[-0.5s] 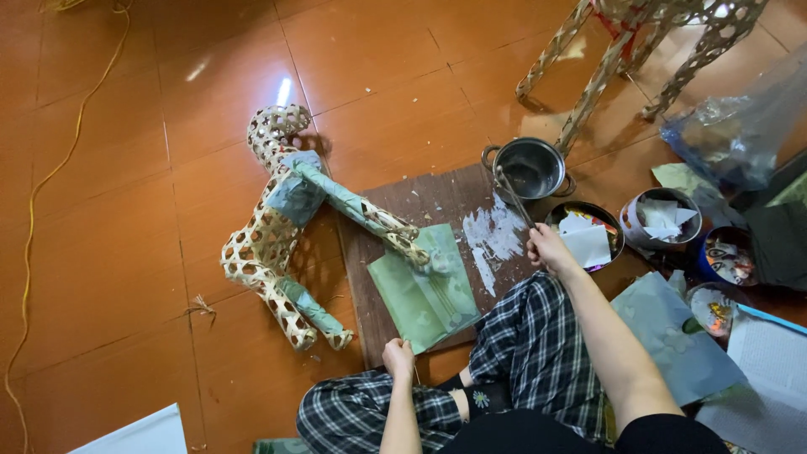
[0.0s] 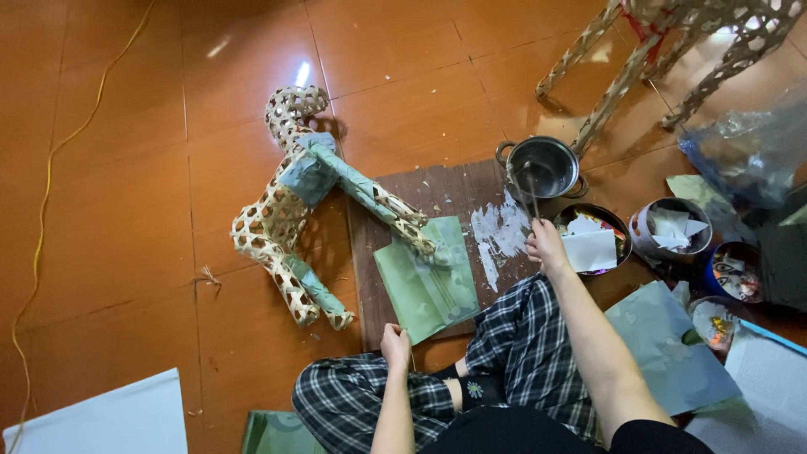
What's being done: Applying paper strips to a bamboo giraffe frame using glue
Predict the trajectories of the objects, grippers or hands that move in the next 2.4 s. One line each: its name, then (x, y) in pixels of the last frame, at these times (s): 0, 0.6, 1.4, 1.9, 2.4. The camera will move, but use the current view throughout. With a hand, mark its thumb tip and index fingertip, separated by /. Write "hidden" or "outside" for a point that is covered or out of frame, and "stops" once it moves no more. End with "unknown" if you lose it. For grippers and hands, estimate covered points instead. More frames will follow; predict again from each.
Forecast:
metal tongs: (526, 197) (520, 193) (459, 293) (423, 351) hidden
light green paper sheet: (427, 280) (427, 277) (432, 291) (426, 298) (430, 302)
left hand: (407, 327)/(401, 326) (413, 328)/(408, 318) (414, 344)/(413, 332) (408, 337)/(411, 339) (414, 341)/(413, 341)
right hand: (535, 219)/(528, 219) (529, 216)/(525, 214) (479, 311)/(455, 295) (463, 380)/(445, 356) (498, 370)/(497, 363)

